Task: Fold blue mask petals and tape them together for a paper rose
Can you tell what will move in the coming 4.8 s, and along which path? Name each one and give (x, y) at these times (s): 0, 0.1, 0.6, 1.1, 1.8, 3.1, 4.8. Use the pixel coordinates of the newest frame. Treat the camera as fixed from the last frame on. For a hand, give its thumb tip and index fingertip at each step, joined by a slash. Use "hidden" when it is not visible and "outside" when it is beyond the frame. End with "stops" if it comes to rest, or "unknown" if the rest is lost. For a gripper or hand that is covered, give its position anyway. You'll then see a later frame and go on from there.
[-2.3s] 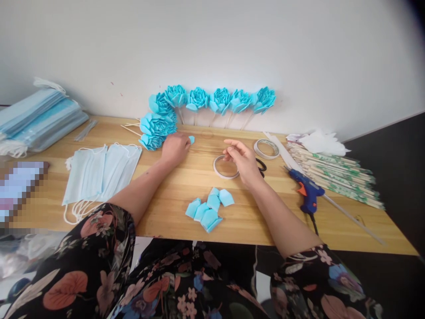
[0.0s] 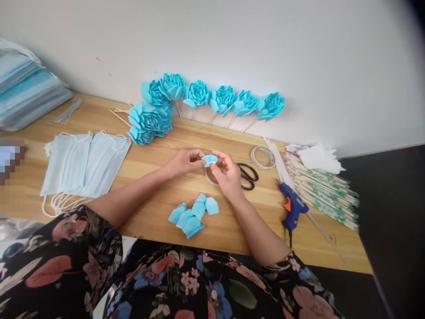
small folded blue mask petal: (209, 160) (209, 160) (211, 159) (213, 159) (211, 160) (210, 161) (178, 140)
left hand: (211, 165)/(204, 164) (211, 164)/(203, 164) (211, 164)/(202, 164) (209, 163)/(207, 163) (213, 164)/(204, 163) (212, 166)/(204, 164) (172, 138)/(171, 145)
right hand: (211, 163)/(211, 152) (212, 163)/(211, 153) (208, 164)/(209, 150) (210, 164)/(212, 149) (210, 164)/(210, 151) (218, 160)/(218, 146) (220, 155)/(219, 148)

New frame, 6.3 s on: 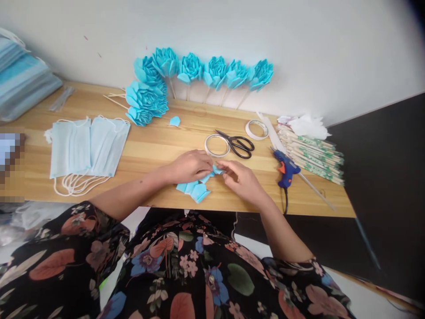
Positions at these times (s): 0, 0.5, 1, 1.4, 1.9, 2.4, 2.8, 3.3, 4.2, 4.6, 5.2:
blue and white mask petal piece: (216, 169) (216, 169) (227, 159) (214, 144) (198, 134) (199, 138) (202, 133) (200, 137) (195, 129) (195, 128) (192, 124)
black-handled scissors: (235, 144) (235, 144) (235, 144) (235, 144) (235, 144) (235, 144) (235, 144) (235, 144) (232, 140) (245, 140) (218, 143)
left hand: (211, 172)/(213, 174) (211, 171)/(211, 175) (209, 171)/(211, 174) (209, 150)/(205, 153) (197, 137)/(192, 141) (196, 131)/(192, 140) (199, 141)/(199, 140) (197, 145)/(197, 146) (193, 137)/(191, 137) (195, 134)/(191, 134) (192, 131)/(189, 133)
right hand: (224, 175)/(215, 164) (215, 170)/(209, 160) (227, 156)/(225, 148) (214, 142)/(212, 132) (211, 127)/(204, 124) (204, 141)/(201, 130) (206, 137)/(205, 127) (203, 140)/(203, 129) (240, 144)/(236, 137) (238, 145)/(242, 133) (206, 151)/(205, 149)

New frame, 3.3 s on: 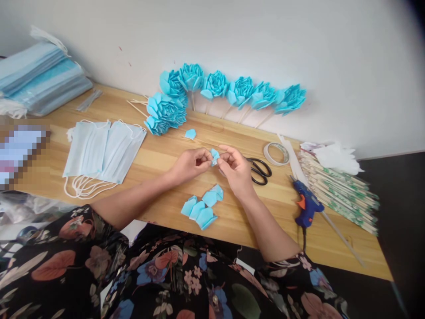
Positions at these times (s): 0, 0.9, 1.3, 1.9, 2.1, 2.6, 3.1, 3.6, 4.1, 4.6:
blue and white mask petal piece: (214, 157) (211, 148) (211, 148) (209, 144) (210, 146) (214, 152) (213, 152) (213, 151) (213, 149) (212, 146)
black-handled scissors: (256, 169) (249, 165) (264, 168) (235, 171) (234, 172) (233, 175) (231, 175) (232, 175) (238, 170) (258, 162)
left hand: (210, 163)/(210, 164) (207, 156)/(205, 154) (210, 153)/(205, 152) (207, 149)/(203, 150) (208, 150)/(204, 151) (212, 156)/(207, 158) (211, 156)/(206, 158) (211, 156)/(206, 158) (210, 154)/(205, 155) (208, 152)/(203, 153)
right hand: (218, 159)/(218, 147) (257, 169)/(252, 160) (253, 169)/(260, 156) (219, 173)/(218, 169) (218, 175)/(220, 172) (218, 179)/(215, 174) (218, 180)/(213, 173) (220, 178)/(213, 173) (225, 181)/(219, 167) (247, 165)/(248, 152)

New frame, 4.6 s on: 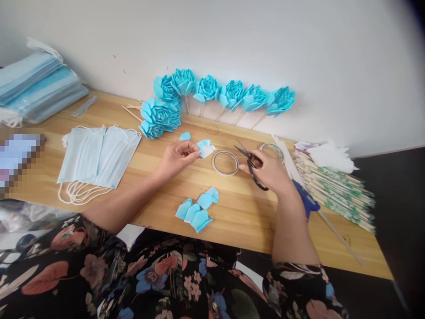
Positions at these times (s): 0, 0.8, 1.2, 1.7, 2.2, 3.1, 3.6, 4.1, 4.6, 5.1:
blue and white mask petal piece: (205, 148) (219, 167) (220, 165) (213, 169) (212, 167) (209, 166) (215, 164) (210, 163) (212, 165) (212, 165)
left hand: (202, 154)/(197, 156) (212, 174)/(212, 174) (210, 162)/(206, 166) (209, 166)/(205, 171) (210, 166)/(205, 172) (207, 156)/(201, 160) (202, 147)/(197, 156) (210, 159)/(203, 172) (211, 167)/(203, 174) (208, 165)/(208, 166)
right hand: (241, 166)/(243, 153) (221, 165)/(219, 150) (226, 165)/(223, 149) (220, 167)/(216, 152) (213, 172)/(214, 147) (214, 169)/(210, 157) (220, 165)/(216, 155) (220, 167)/(214, 166) (227, 157)/(219, 150) (229, 157)/(220, 154)

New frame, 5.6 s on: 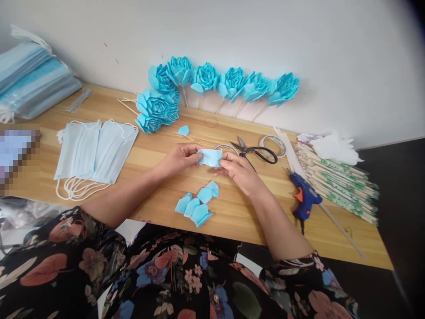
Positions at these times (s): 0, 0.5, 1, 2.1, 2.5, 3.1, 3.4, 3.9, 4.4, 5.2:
blue and white mask petal piece: (211, 158) (210, 154) (214, 167) (215, 168) (212, 159) (224, 150) (213, 145) (208, 156) (210, 151) (223, 151)
left hand: (207, 157)/(207, 157) (206, 154)/(203, 151) (213, 166)/(210, 166) (211, 163)/(207, 163) (206, 148)/(206, 149) (218, 154)/(217, 155) (213, 143)/(205, 143) (208, 149)/(200, 157) (213, 144)/(204, 148) (212, 140)/(210, 146)
right hand: (219, 160)/(218, 164) (221, 160)/(219, 160) (213, 164)/(214, 164) (214, 165)/(216, 169) (218, 160)/(218, 164) (231, 149)/(227, 157) (242, 144)/(235, 142) (248, 145)/(242, 142) (229, 152)/(224, 140) (223, 157)/(227, 131)

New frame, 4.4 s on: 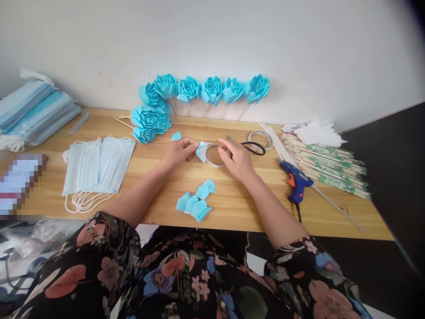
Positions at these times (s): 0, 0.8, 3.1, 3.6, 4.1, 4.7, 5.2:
blue and white mask petal piece: (201, 152) (214, 150) (188, 158) stops
black-handled scissors: (247, 147) (247, 147) (247, 147) (247, 147) (240, 151) (250, 145) (272, 144)
thin white tape roll: (216, 155) (216, 155) (216, 155) (216, 155) (216, 155) (218, 155) (225, 141)
right hand: (219, 151)/(214, 141) (214, 155)/(215, 133) (199, 153)/(194, 143) (206, 142)/(204, 124) (239, 158)/(237, 145) (249, 152)/(255, 135) (274, 137)/(258, 138)

